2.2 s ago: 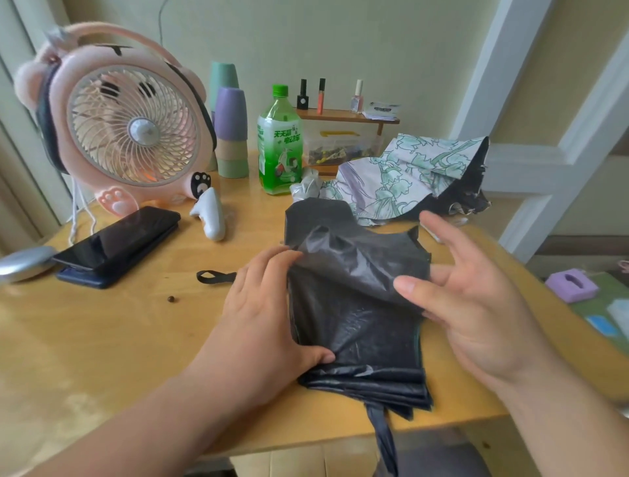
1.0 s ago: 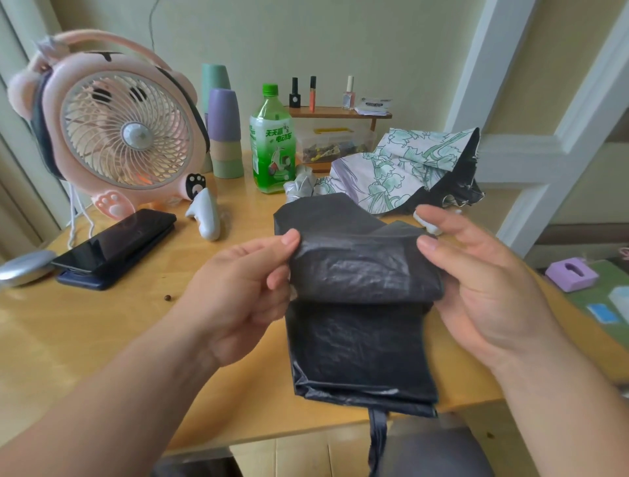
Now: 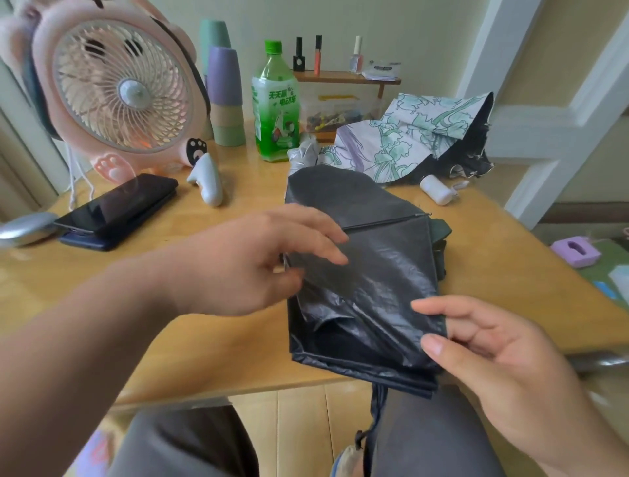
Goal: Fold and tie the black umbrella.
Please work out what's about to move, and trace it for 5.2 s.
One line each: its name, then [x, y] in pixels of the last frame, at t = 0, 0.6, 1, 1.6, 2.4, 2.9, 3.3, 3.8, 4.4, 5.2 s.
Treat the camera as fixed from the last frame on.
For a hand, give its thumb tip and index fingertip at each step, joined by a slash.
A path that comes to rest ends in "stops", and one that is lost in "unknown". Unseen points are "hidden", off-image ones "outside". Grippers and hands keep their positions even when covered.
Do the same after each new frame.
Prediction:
black folding umbrella: [362, 273] [356, 270] [359, 280] [368, 278] [349, 243] [330, 220] [333, 217] [337, 218] [337, 221] [341, 217]
left hand: [302, 272]/[341, 254] [315, 296]/[285, 332] [289, 341]/[262, 367] [331, 351]/[354, 289] [298, 241]/[278, 226] [300, 238]/[298, 209] [285, 271]/[301, 263] [298, 266]/[306, 268] [301, 257]/[300, 256] [302, 197]/[293, 173]
right hand: [432, 352]/[414, 301] [465, 338]/[419, 286] [411, 370]/[395, 347] [413, 394]/[397, 381] [367, 233]/[391, 172] [340, 218]/[325, 179] [329, 275]/[300, 256] [327, 256]/[297, 237] [317, 293]/[291, 247] [332, 305]/[309, 240]

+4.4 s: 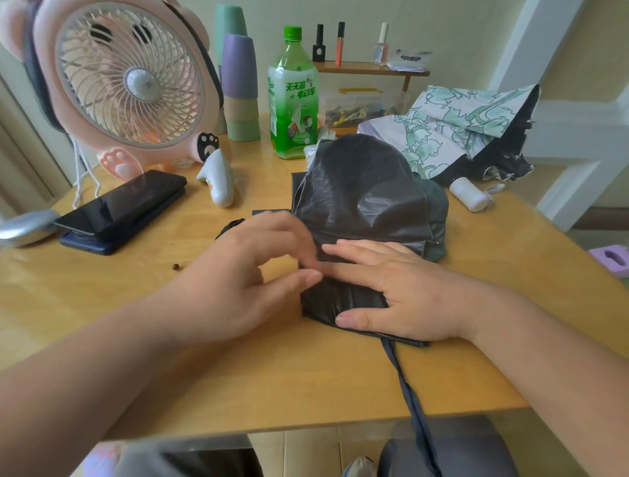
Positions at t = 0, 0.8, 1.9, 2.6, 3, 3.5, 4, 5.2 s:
black folding umbrella: [361, 231] [365, 226] [368, 230] [371, 237] [366, 244] [372, 242] [367, 237] [375, 244]
left hand: [318, 274]/[317, 271] [320, 201]/[310, 174] [329, 239]/[308, 243] [334, 271]/[322, 243] [315, 290]/[314, 295] [344, 306]/[369, 268] [331, 304]/[332, 303] [356, 216]/[338, 179]
right hand: [336, 315]/[306, 259] [353, 331]/[326, 251] [413, 265]/[443, 316] [422, 268]/[435, 236] [410, 304]/[404, 274] [408, 285]/[410, 258] [397, 310]/[375, 250] [389, 314]/[368, 260]

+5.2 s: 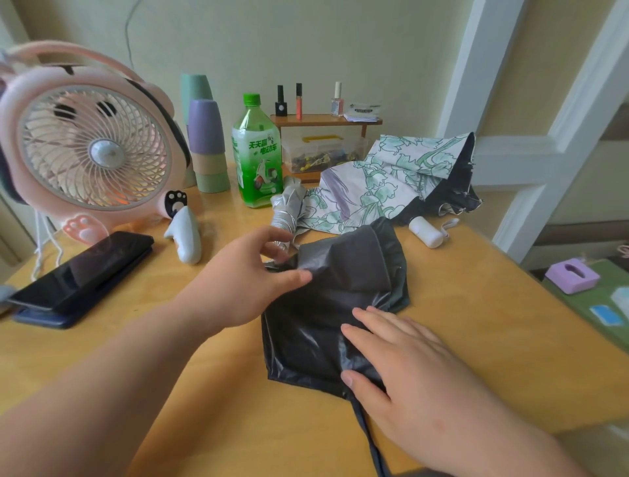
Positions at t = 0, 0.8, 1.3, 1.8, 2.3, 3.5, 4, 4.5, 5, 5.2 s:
black folding umbrella: [334, 297] [332, 283] [326, 305] [328, 311] [327, 319] [325, 327] stops
left hand: [315, 270]/[297, 235] [312, 306]/[265, 273] [307, 306]/[268, 262] [283, 288]/[282, 252] [246, 295]/[267, 297] [292, 324]/[254, 358] [288, 349]/[257, 371] [276, 344]/[228, 391] [298, 311]/[294, 291] [300, 272]/[312, 270]
right hand: [347, 372]/[330, 311] [357, 182]/[373, 176] [373, 289]/[355, 254] [423, 313]/[382, 271] [375, 375]/[354, 350] [363, 361]/[364, 269] [385, 379]/[345, 357] [390, 394]/[364, 402] [354, 407]/[357, 414] [352, 408]/[356, 421]

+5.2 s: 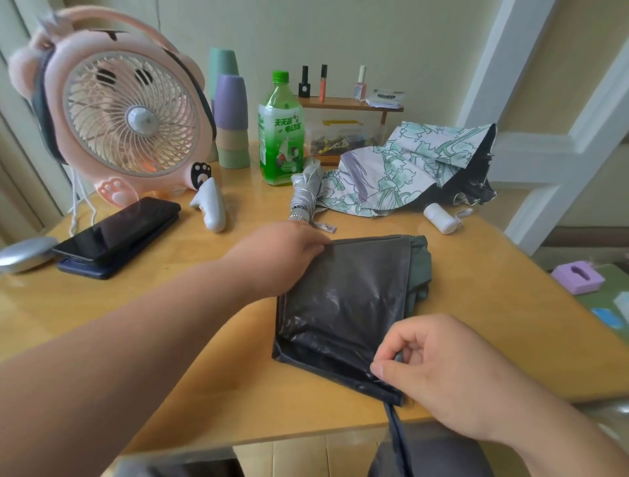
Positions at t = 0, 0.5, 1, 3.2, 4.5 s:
black folding umbrella: [346, 295] [347, 300] [350, 304] [311, 227] [328, 230]
left hand: [322, 243]/[332, 244] [330, 266]/[321, 253] [331, 270]/[326, 247] [278, 235]/[290, 251] [301, 253]/[300, 211]
right hand: [368, 361]/[372, 371] [411, 258]/[414, 263] [357, 267]/[349, 256] [352, 239]/[347, 220] [356, 247]/[351, 220]

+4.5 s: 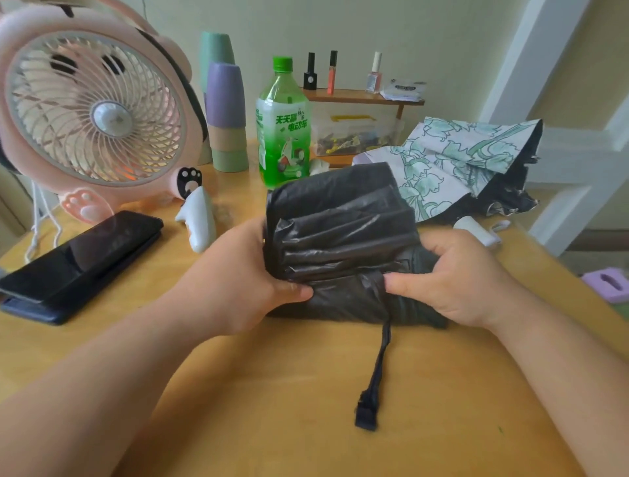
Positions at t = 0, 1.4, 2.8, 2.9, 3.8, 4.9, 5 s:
black folding umbrella: [344, 261] [349, 279] [355, 306] [357, 312] [342, 316] [358, 329] [361, 331]
left hand: [310, 292]/[308, 236] [323, 293]/[315, 247] [334, 348]/[333, 348] [334, 346]/[320, 314] [332, 348]/[316, 244] [354, 378]/[324, 248] [360, 383]/[323, 254]
right hand: [379, 282]/[374, 249] [372, 300]/[365, 253] [378, 336]/[381, 206] [380, 341]/[406, 209] [373, 328]/[351, 302] [361, 270]/[366, 282] [354, 274]/[360, 285]

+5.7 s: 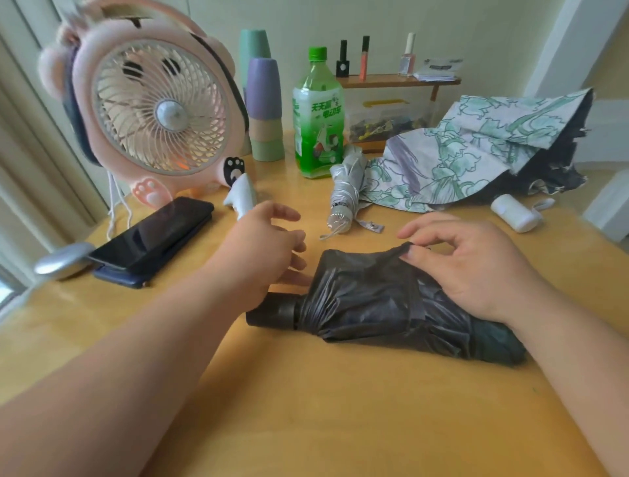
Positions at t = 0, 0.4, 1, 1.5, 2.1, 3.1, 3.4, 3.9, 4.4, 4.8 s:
black folding umbrella: [383, 307] [383, 308] [401, 314] [411, 312] [414, 301] [389, 328] [399, 331] [389, 334] [411, 340] [411, 333]
left hand: [310, 231]/[305, 221] [330, 260]/[326, 244] [395, 332]/[378, 303] [413, 356]/[379, 305] [431, 316]/[395, 299] [371, 280]/[371, 270] [394, 319]/[391, 309] [372, 295]/[360, 285] [446, 378]/[373, 339] [447, 370]/[390, 324]
right hand: [403, 253]/[405, 261] [400, 255]/[402, 261] [403, 248]/[405, 254] [408, 245]/[412, 255] [416, 245]/[421, 256] [405, 279]/[411, 291] [412, 279]/[417, 294] [407, 287]/[423, 297] [401, 290]/[419, 296] [413, 269]/[430, 283]

